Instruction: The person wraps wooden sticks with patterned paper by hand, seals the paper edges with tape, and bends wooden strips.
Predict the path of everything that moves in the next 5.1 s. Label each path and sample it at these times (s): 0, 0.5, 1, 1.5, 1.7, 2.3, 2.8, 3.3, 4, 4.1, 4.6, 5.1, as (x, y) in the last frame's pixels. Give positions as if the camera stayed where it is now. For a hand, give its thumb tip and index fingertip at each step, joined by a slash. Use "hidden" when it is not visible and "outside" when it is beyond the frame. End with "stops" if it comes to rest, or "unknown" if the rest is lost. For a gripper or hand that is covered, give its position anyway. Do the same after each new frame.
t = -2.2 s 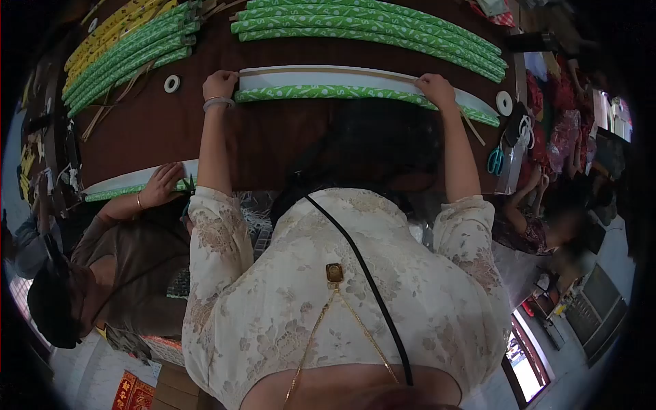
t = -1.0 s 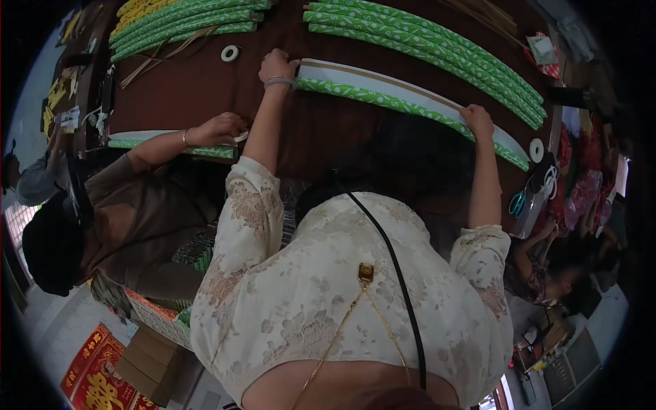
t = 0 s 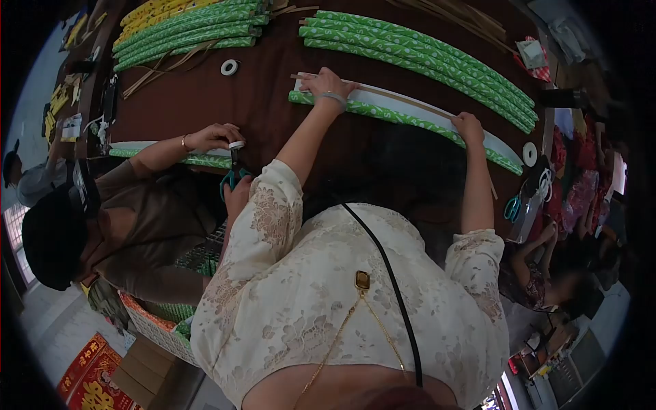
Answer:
green patterned paper roll: (412, 116) (411, 114) (415, 117) (418, 119) (416, 118) (417, 119) (416, 114) (418, 117) (434, 126) stops
thin wooden strip: (413, 101) (412, 100) (416, 102) (421, 105) (419, 105) (419, 105) (418, 102) (423, 104) (439, 112) (439, 112) stops
left hand: (357, 83)/(321, 77) (314, 76)/(288, 62) (320, 62)/(323, 53) (416, 116)/(415, 108) (393, 110)/(392, 103) (341, 98)/(343, 91) (352, 95)/(346, 91) (368, 91)/(363, 88) (431, 111)/(415, 104) stops
right hand: (453, 120)/(457, 122) (454, 119)/(456, 121) (453, 119)/(456, 122) (452, 119)/(455, 121) (452, 119)/(455, 122) (451, 119)/(455, 122) (451, 116)/(457, 119) (451, 117)/(455, 121) (450, 119)/(454, 123) (451, 120)/(455, 126) (481, 131)/(482, 131) (514, 156)/(514, 157)

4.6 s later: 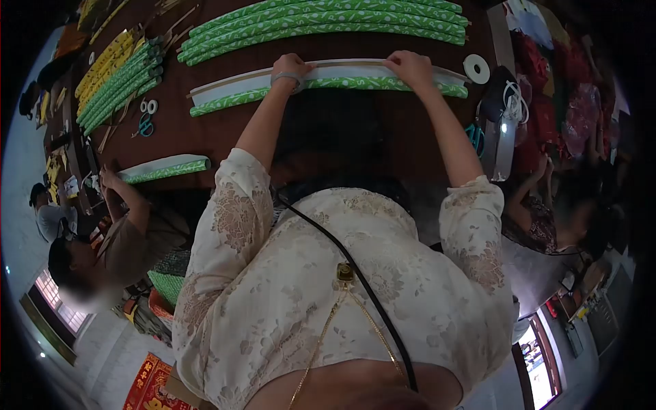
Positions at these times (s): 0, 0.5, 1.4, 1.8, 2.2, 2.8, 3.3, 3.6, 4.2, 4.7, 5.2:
green patterned paper roll: (330, 79) (333, 78) (336, 80) (333, 80) (333, 80) (329, 80) (327, 80) (322, 79) (331, 76) (318, 79) (317, 78)
thin wooden strip: (328, 64) (333, 63) (336, 62) (333, 63) (333, 64) (330, 63) (325, 64) (322, 64) (329, 61) (314, 64) (314, 63)
right hand: (386, 62)/(392, 61) (448, 76)/(452, 77) (456, 74)/(461, 77) (456, 74)/(461, 78) (455, 75)/(462, 77) (462, 77)/(471, 75) (463, 77)/(471, 78) (463, 75)/(469, 75) (472, 76)/(476, 76) (340, 69)/(338, 52) (330, 77)/(328, 63)

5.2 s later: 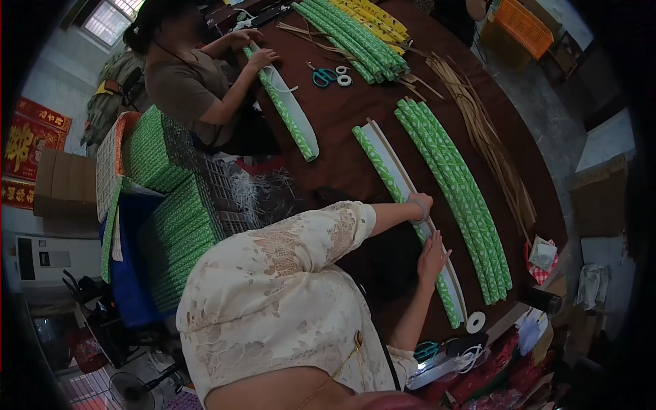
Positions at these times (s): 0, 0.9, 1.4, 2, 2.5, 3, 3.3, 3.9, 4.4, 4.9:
green patterned paper roll: (420, 228) (420, 229) (421, 229) (420, 231) (419, 229) (424, 237) (424, 237) (420, 235) (421, 235) (425, 241)
thin wooden strip: (430, 221) (432, 223) (432, 224) (433, 226) (429, 222) (433, 231) (433, 231) (431, 229) (430, 228) (436, 234)
right hand: (428, 240)/(435, 232) (433, 252)/(438, 243) (440, 267)/(445, 258) (448, 285)/(453, 278) (455, 305)/(458, 301) (450, 297)/(457, 294) (461, 313)/(464, 313) (466, 328)/(475, 323) (473, 332)/(479, 325) (451, 292)/(457, 292)

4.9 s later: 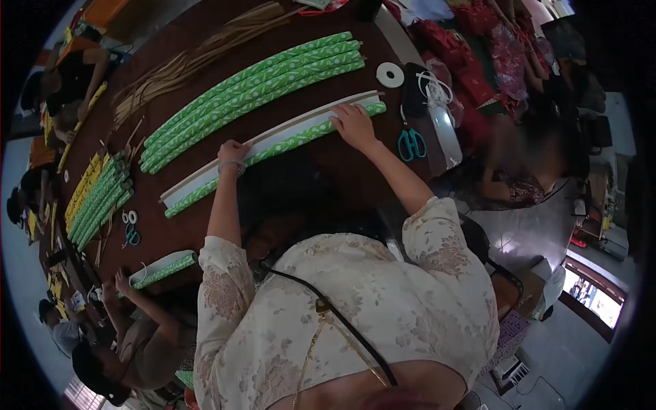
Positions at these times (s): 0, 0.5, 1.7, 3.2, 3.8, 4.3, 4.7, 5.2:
green patterned paper roll: (269, 149) (264, 151) (262, 152) (254, 154) (256, 154) (258, 153) stops
left hand: (250, 144)/(239, 150) (251, 142)/(241, 148) (251, 142)/(242, 148) (205, 189)/(205, 181) (212, 191)/(204, 182) stops
right hand: (332, 119)/(333, 109) (374, 97)/(375, 90) (310, 143)/(306, 129) (306, 142)/(303, 130) stops

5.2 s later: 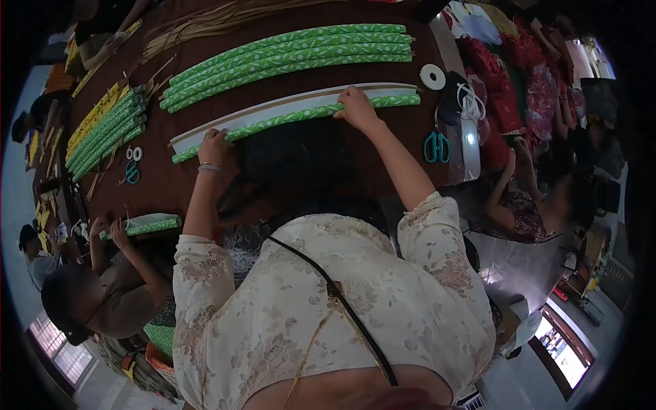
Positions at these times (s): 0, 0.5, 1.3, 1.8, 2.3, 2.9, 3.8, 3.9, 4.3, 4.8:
left hand: (229, 144)/(225, 128) (227, 141)/(222, 131) (229, 140)/(225, 129) (230, 142)/(223, 132) (229, 139)/(225, 130) (226, 138)/(226, 126) (231, 139)/(227, 127) (229, 136)/(227, 124) (233, 137)/(230, 120) (233, 134)/(232, 113)
right hand: (337, 115)/(341, 102) (344, 114)/(345, 99) (345, 113)/(349, 100) (346, 112)/(348, 101) (346, 112)/(345, 98) (332, 115)/(329, 102) stops

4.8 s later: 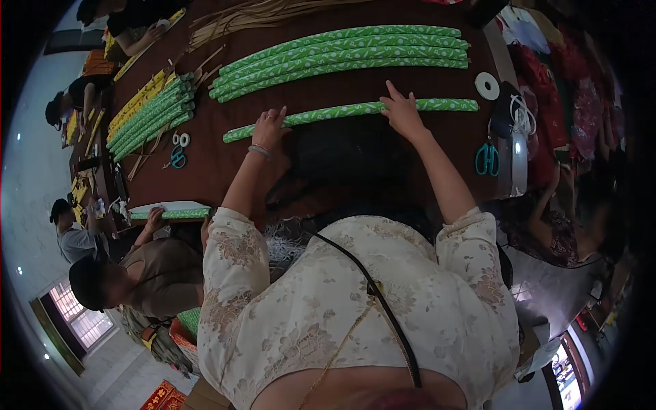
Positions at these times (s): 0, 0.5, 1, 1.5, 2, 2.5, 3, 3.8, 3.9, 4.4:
green patterned paper roll: (346, 110) (345, 107) (346, 110) (336, 127) (350, 136) (361, 134) (360, 135) (359, 138) (358, 138) (350, 142)
left hand: (286, 128)/(285, 107) (285, 125)/(285, 112) (287, 131)/(289, 117) (290, 148)/(282, 147) (295, 160)/(286, 169) (294, 163)/(286, 173) (296, 165)/(287, 178) stops
right hand: (385, 112)/(383, 101) (386, 108)/(383, 95) (390, 106)/(386, 97) (395, 112)/(392, 104) (369, 146)/(370, 121) (432, 121)/(442, 102) (462, 108)/(473, 94) (356, 168)/(356, 140) (348, 174)/(344, 146) (468, 105)/(477, 93)

